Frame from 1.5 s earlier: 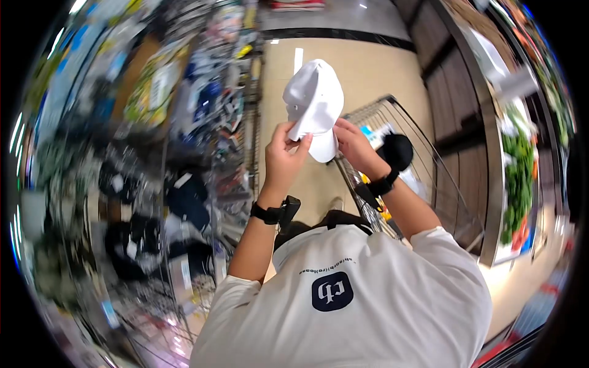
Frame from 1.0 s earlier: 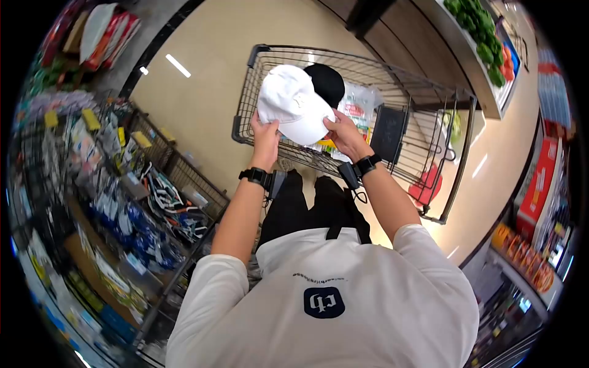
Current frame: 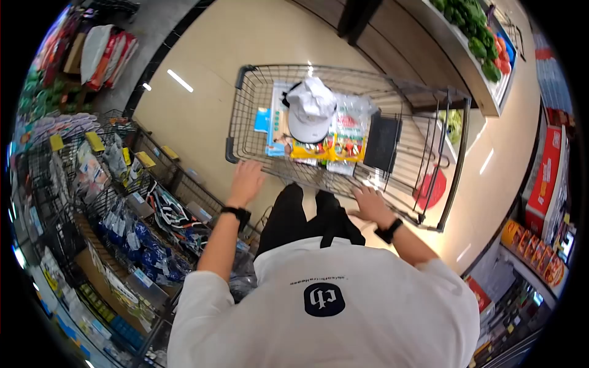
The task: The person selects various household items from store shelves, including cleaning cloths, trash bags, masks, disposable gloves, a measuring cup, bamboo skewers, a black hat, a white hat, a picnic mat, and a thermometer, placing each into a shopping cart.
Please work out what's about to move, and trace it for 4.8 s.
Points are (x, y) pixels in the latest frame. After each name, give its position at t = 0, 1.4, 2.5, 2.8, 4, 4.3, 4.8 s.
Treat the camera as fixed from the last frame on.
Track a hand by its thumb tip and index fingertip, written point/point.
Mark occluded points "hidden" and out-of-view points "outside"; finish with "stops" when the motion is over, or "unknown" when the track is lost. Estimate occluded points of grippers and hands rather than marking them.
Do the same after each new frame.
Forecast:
wire shopping cart: (348, 138) (257, 78) (178, 54) stops
green picnic mat pack: (121, 300) (121, 300) (121, 300) (117, 301) (115, 276) (81, 240) (76, 151)
left hand: (268, 174)/(261, 167) (219, 220)/(221, 218) (148, 312)/(146, 313) (119, 309)/(126, 312) (126, 294)/(126, 294) (98, 254)/(89, 253) (74, 173)/(76, 174)
right hand: (349, 208)/(353, 187) (322, 115)/(325, 111) (81, 228)/(80, 230) (97, 284)/(98, 283) (105, 268)/(100, 264) (84, 251)/(83, 244) (70, 138)/(73, 133)

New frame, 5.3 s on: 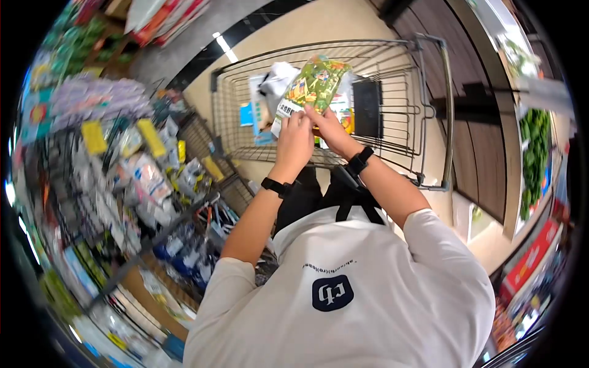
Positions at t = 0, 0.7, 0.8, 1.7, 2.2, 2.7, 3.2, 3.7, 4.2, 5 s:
wire shopping cart: (336, 110) (336, 110) (336, 110) (286, 143) outside stops
green picnic mat pack: (311, 92) (334, 113) (334, 112) (329, 133) stops
green picnic mat pack: (217, 337) (217, 337) (217, 337) (217, 337) (217, 337) (217, 340) (212, 341) (207, 343) (212, 231) (333, 98)
left hand: (310, 132)/(308, 113) (318, 130)/(316, 127) (308, 126)/(307, 123) (345, 270)/(349, 268) (268, 326)/(266, 324) (228, 353)/(228, 349) (221, 351)/(220, 349) (232, 356)/(225, 351) (207, 272)/(194, 259) (323, 108)/(322, 106)
right hand: (307, 110)/(306, 106) (344, 121)/(356, 122) (342, 129)/(352, 122) (325, 155)/(313, 148) (188, 278)/(186, 279) (220, 345)/(220, 343) (218, 343)/(218, 340) (202, 349)/(201, 344) (228, 218)/(214, 214) (345, 100)/(354, 81)

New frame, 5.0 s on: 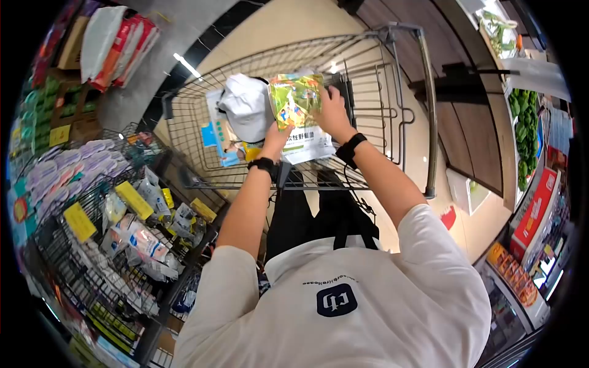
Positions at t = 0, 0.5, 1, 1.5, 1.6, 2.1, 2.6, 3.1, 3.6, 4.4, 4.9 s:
wire shopping cart: (302, 110) (302, 110) (288, 119) (279, 107) (280, 99) (231, 48) (214, 41) (248, 21) stops
green picnic mat pack: (300, 112) (299, 122) (262, 41) stops
long white pack of hooks: hidden hidden hidden hidden hidden hidden hidden hidden (90, 279) (78, 261) (71, 149)
left hand: (293, 125)/(291, 122) (285, 132)/(282, 141) (239, 204)/(228, 192) (250, 261)/(254, 264) (248, 264)/(253, 268) (278, 254)/(280, 254) (240, 241)/(245, 240) (140, 296)/(143, 292) (95, 282)/(98, 277) (101, 285)/(98, 289) (86, 154)/(86, 145)
right hand: (315, 111)/(319, 86) (308, 147)/(309, 133) (316, 186)/(306, 181) (305, 159)/(300, 150) (294, 145)/(290, 133) (224, 73)/(228, 70) (208, 67)/(211, 62) (70, 216)/(69, 218) (98, 256)/(93, 249) (57, 241)/(56, 241) (73, 132)/(75, 130)

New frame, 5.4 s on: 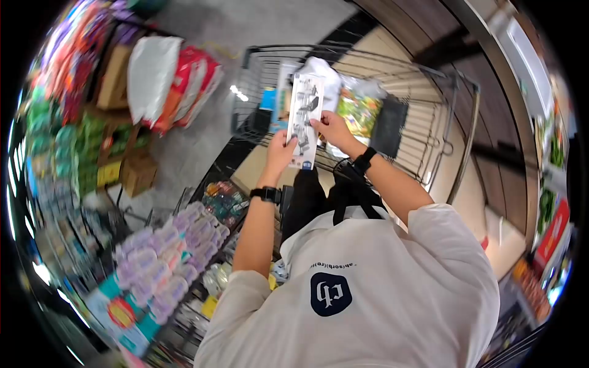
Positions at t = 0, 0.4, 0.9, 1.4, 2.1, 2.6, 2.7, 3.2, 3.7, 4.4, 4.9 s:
long white pack of hooks: (305, 121) (354, 116) (363, 120) (363, 120) (363, 120) (363, 120) (363, 120) (363, 120) (363, 120) (363, 120) hidden
small white carded pack: hidden hidden hidden hidden (199, 319) (198, 339) (199, 344) (261, 208) (354, 130) (349, 130) hidden
left hand: (298, 139)/(296, 134) (342, 129)/(337, 132) (278, 143)/(276, 141) (259, 298)/(256, 292) (215, 313)/(215, 314) (206, 330)/(208, 327) (206, 339)/(206, 333) (268, 219)/(263, 214) (343, 140)/(342, 137) (299, 178)/(300, 174) (274, 294)/(272, 290)
right hand: (312, 122)/(314, 124) (358, 123)/(363, 117) (338, 147)/(337, 140) (230, 265)/(227, 264) (201, 313)/(199, 308) (198, 334)/(198, 331) (201, 338)/(201, 334) (278, 216)/(281, 210) (355, 143)/(356, 148) (345, 153)/(341, 146) (237, 229)/(229, 219)

